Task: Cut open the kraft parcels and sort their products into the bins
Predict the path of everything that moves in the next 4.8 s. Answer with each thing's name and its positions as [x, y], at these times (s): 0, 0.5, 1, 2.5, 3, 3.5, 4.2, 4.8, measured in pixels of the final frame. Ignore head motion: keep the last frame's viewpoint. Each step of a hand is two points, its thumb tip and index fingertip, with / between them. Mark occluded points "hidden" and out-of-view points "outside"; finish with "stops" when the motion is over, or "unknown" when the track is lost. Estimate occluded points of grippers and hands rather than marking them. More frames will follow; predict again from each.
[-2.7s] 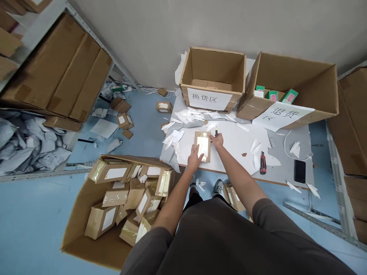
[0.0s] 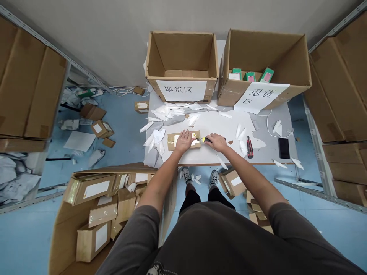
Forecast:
small taped kraft parcel: [184, 141] [185, 141] [186, 143] [183, 143] [185, 143] [186, 140] [189, 139] [198, 140]
yellow and black utility knife: [208, 141] [214, 136] [219, 141] [220, 148] [219, 147] [183, 131] [199, 151] [213, 158]
left hand: [195, 138]/[192, 133] [195, 139]/[193, 133] [192, 135]/[185, 132] [173, 147]/[168, 143] [182, 154]/[176, 132] [192, 147]/[178, 132] [192, 146]/[178, 132] [198, 151]/[201, 144]
right hand: [205, 142]/[206, 140] [212, 137]/[213, 137] [217, 141]/[218, 140] [183, 160]/[182, 150] [220, 144]/[221, 145] [187, 133]/[183, 126] [204, 154]/[198, 145] [219, 164]/[214, 154]

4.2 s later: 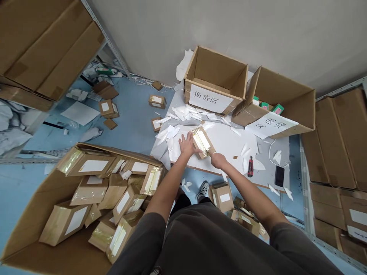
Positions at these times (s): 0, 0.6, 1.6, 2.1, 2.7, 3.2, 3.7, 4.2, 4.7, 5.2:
small taped kraft parcel: [202, 142] [210, 145] [202, 149] stops
yellow and black utility knife: [211, 155] [225, 165] [228, 159] [227, 159] [223, 157] [223, 157] [222, 157] [222, 161] stops
left hand: [203, 149]/[193, 133] [207, 156]/[211, 150] [208, 161]/[205, 151] [209, 162]/[205, 152] [209, 162]/[206, 153] [209, 162]/[206, 153] [210, 163]/[206, 153] [208, 162]/[206, 153] stops
right hand: [212, 160]/[207, 151] [226, 172]/[222, 163] [221, 158]/[221, 159] [221, 157]/[220, 157] [219, 159]/[220, 158] [220, 158]/[221, 157] [220, 158]/[220, 160] [219, 160]/[219, 162] stops

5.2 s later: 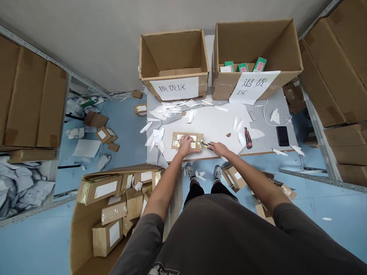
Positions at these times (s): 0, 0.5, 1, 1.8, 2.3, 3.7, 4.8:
small taped kraft parcel: [188, 142] [188, 142] [183, 140] [183, 139] [183, 140] [183, 142] [183, 132]
yellow and black utility knife: [209, 146] [212, 139] [201, 132] [206, 140] [210, 141] [206, 140] [206, 129]
left hand: [199, 151]/[193, 144] [200, 150]/[200, 142] [198, 147]/[196, 142] [192, 137]/[192, 136] [194, 138]/[192, 136] [193, 140]/[194, 137] [193, 129]/[193, 125]
right hand: [208, 146]/[210, 148] [207, 138]/[211, 141] [193, 133]/[197, 132] [205, 139]/[206, 142] [210, 139]/[209, 143] [206, 143]/[205, 139] [203, 132]/[203, 128]

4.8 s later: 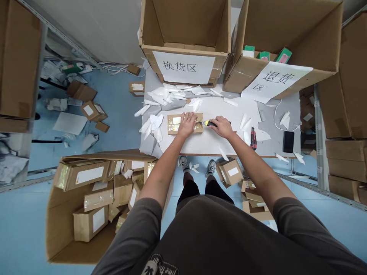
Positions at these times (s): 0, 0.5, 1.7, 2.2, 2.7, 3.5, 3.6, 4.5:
yellow and black utility knife: [211, 124] [211, 122] [211, 131] [201, 112] [201, 131] [209, 126] stops
left hand: [197, 122]/[197, 117] [196, 121]/[197, 118] [195, 125]/[195, 117] [182, 132]/[178, 123] [181, 134]/[187, 134] [196, 133]/[196, 122] stops
right hand: [209, 126]/[208, 121] [210, 125]/[210, 122] [206, 126]/[210, 131] [195, 113]/[201, 114] [190, 131]/[201, 131] [208, 127]/[210, 131] [208, 126]/[210, 128] [205, 127]/[211, 128]

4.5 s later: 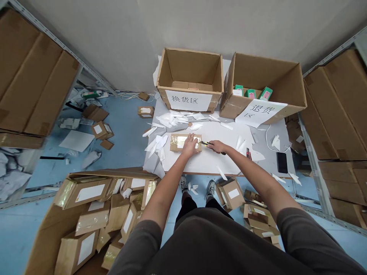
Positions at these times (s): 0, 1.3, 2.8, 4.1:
yellow and black utility knife: [209, 144] [211, 144] [209, 143] [223, 152]
left hand: [197, 153]/[197, 144] [196, 143]/[198, 136] [196, 143]/[197, 140] [196, 143]/[195, 139]
right hand: [205, 147]/[210, 148] [210, 146]/[210, 143] [207, 144]/[207, 142] [226, 148]/[225, 152]

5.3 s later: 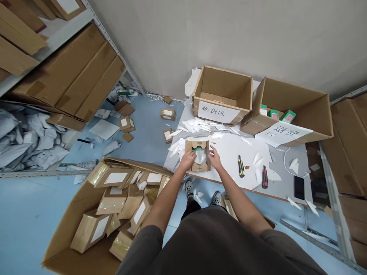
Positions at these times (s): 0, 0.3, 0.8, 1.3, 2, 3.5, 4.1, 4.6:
small taped kraft parcel: [198, 154] [197, 156] [197, 158] [196, 158] [195, 157] [196, 156] [205, 152] [199, 147]
green and pink product box: [198, 151] [198, 151] [198, 151] [198, 151] [198, 151] [197, 150] [204, 149] [221, 150]
left hand: [194, 157]/[197, 157] [198, 164]/[196, 166] [200, 170]/[198, 170] [201, 175]/[196, 178] [199, 174]/[200, 173] [199, 171]/[200, 173] [190, 162]/[190, 159] [186, 154]/[186, 154]
right hand: [208, 155]/[210, 146] [212, 157]/[211, 151] [205, 158]/[208, 154] [205, 157]/[208, 155] [200, 157]/[195, 155] [191, 157]/[200, 152] [202, 149]/[206, 144] [220, 154]/[221, 148]

